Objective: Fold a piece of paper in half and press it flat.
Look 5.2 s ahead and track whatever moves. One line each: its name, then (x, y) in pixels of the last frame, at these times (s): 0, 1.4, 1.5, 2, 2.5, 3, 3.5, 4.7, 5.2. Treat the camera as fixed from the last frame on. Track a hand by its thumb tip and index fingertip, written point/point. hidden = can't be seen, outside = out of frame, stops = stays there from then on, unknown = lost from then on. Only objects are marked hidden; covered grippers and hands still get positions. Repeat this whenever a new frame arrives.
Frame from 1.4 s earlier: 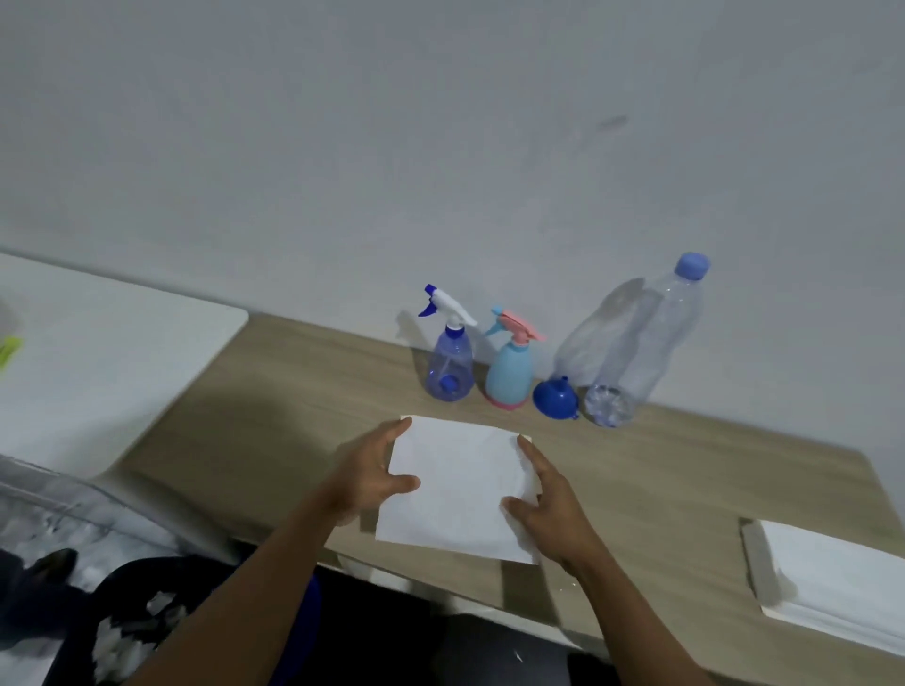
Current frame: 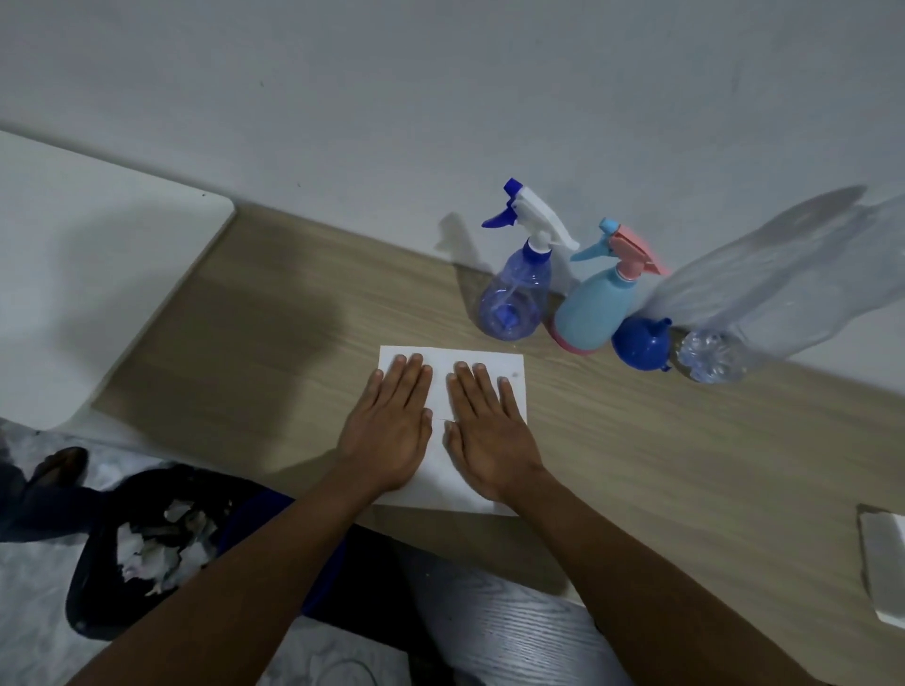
white paper towel sheet: (443, 429) (689, 497) (718, 510) (777, 585) (668, 583) (486, 496) (443, 412) (534, 438) (895, 648)
left hand: (426, 409)/(422, 365) (684, 484)/(669, 432) (717, 498)/(702, 446) (780, 581)/(754, 515) (654, 569)/(636, 510) (468, 480)/(459, 431) (423, 399)/(419, 358) (485, 429)/(470, 407) (825, 636)/(831, 609)
right hand: (450, 420)/(456, 375) (704, 486)/(706, 436) (732, 500)/(737, 449) (788, 583)/(803, 532) (687, 587)/(701, 534) (500, 501)/(516, 453) (455, 415)/(467, 372) (607, 440)/(618, 417) outside

